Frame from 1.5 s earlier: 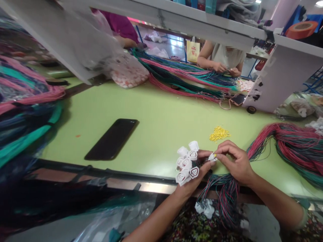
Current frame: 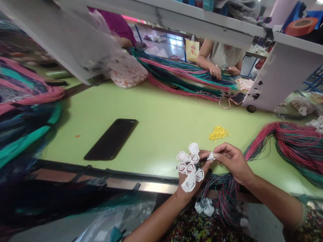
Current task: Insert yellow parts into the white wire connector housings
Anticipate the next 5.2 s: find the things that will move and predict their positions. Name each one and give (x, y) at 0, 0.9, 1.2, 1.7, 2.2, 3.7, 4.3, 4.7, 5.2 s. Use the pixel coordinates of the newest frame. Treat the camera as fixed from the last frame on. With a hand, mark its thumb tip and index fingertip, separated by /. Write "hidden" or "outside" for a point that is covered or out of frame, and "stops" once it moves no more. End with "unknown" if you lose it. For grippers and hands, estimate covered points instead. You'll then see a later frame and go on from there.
bunch of white wired connectors: (190, 167) (191, 155) (199, 167) (192, 168) (186, 158) (185, 160) (187, 162) (188, 160) (193, 154)
white connector housing: (211, 157) (222, 226) hidden hidden hidden hidden hidden hidden hidden
white connector housing: hidden (204, 142) (215, 154) (215, 156) (209, 153) (210, 156) (212, 157) (214, 156) (215, 236)
left hand: (211, 159)/(213, 155) (210, 151)/(218, 155) (218, 167)/(217, 180) (215, 160)/(217, 153) (210, 155)/(206, 151) (213, 160)/(209, 153) (214, 161)/(212, 156) (214, 159)/(214, 154) (212, 150)/(216, 150)
right hand: (214, 156)/(215, 153) (215, 233)/(226, 235) (220, 157)/(214, 149) (219, 153)/(219, 156) (218, 145)/(218, 145) (218, 156)/(212, 156) (215, 157)/(216, 153) (214, 160)/(216, 153) (213, 232)/(211, 235)

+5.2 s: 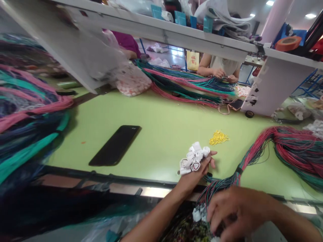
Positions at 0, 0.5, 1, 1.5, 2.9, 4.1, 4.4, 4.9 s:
bunch of white wired connectors: (194, 158) (193, 160) (192, 162) (187, 160) (187, 158) (189, 162) (189, 163) (191, 164)
white connector housing: (206, 151) (216, 154) (215, 156) (210, 157) (208, 154) (212, 157) stops
right hand: (214, 235)/(212, 239) (215, 157)/(216, 151) (218, 159)/(214, 152) (227, 144)/(224, 143) (216, 152)/(214, 153) (216, 157)/(214, 156) stops

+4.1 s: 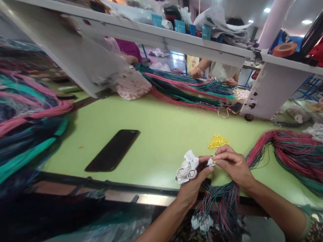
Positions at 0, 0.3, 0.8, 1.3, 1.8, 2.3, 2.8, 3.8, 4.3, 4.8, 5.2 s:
bunch of white wired connectors: (187, 167) (188, 169) (189, 170) (190, 170) (191, 171) (192, 174) (185, 161) (197, 176) (193, 170) (193, 168) (190, 168)
white connector housing: (211, 163) (212, 163) (212, 163) (213, 164) (213, 163) (214, 165) (213, 196) hidden hidden hidden hidden
white connector housing: hidden hidden hidden hidden hidden hidden hidden (218, 164) (215, 167) (212, 163) (210, 161)
left hand: (213, 167)/(210, 159) (214, 168)/(211, 160) (215, 168)/(214, 160) (215, 169)/(214, 160) (215, 168)/(214, 160) (215, 169)/(215, 161) (205, 157)/(207, 157) (218, 169)/(215, 161) (218, 171)/(217, 167) (215, 163)/(214, 163) (211, 164)/(211, 159)
right hand: (216, 162)/(213, 161) (215, 162)/(213, 162) (216, 162)/(214, 162) (217, 162)/(216, 163) (216, 162)/(216, 162) (216, 163)/(215, 159) (215, 202)/(206, 192) (215, 166)/(216, 162) (218, 168)/(215, 168) (224, 151)/(220, 148) (225, 153)/(222, 154)

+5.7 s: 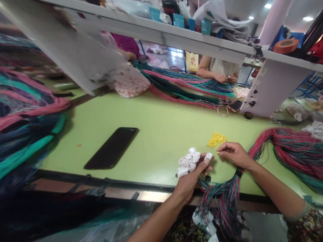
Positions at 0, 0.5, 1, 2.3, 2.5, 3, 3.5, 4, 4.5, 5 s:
bunch of white wired connectors: (188, 163) (190, 162) (189, 161) (191, 174) (191, 174) (187, 166) (197, 170) (190, 171) (190, 166) (189, 165)
white connector housing: (208, 157) (212, 161) (211, 159) (215, 166) (215, 167) (220, 167) hidden hidden hidden hidden
white connector housing: hidden hidden hidden hidden hidden hidden hidden (217, 172) (214, 166) (213, 165)
small yellow insert: (218, 153) hidden hidden (217, 164) hidden hidden hidden hidden hidden hidden
left hand: (210, 159)/(210, 156) (214, 164)/(212, 160) (213, 162)/(211, 158) (216, 170)/(217, 163) (215, 171)/(217, 163) (211, 163)/(212, 159) (214, 166)/(217, 169) (217, 179)/(218, 168) (215, 170)/(213, 165) (213, 167)/(212, 164)
right hand: (218, 154)/(217, 153) (219, 163)/(216, 164) (219, 161)/(213, 161) (219, 165)/(219, 164) (217, 167)/(219, 164) (219, 177)/(217, 172) (212, 200)/(213, 198) (222, 176)/(216, 172) (230, 144)/(228, 143) (229, 150)/(227, 151)

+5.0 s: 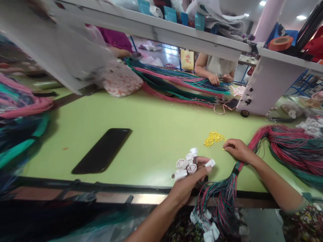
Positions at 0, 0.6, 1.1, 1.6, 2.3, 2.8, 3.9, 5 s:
bunch of white wired connectors: (186, 165) (187, 166) (186, 174) (187, 176) (189, 176) (189, 175) (185, 173) (186, 171)
small yellow insert: (224, 149) (222, 148) (215, 166) (216, 168) (217, 166) (216, 165) hidden (213, 165)
right hand: (226, 149)/(224, 150) (223, 148)/(222, 151) (221, 167)/(213, 167) (220, 167)/(214, 170) (222, 166)/(216, 170) (217, 166)/(218, 164) (215, 165)/(211, 163) (215, 167)/(213, 166)

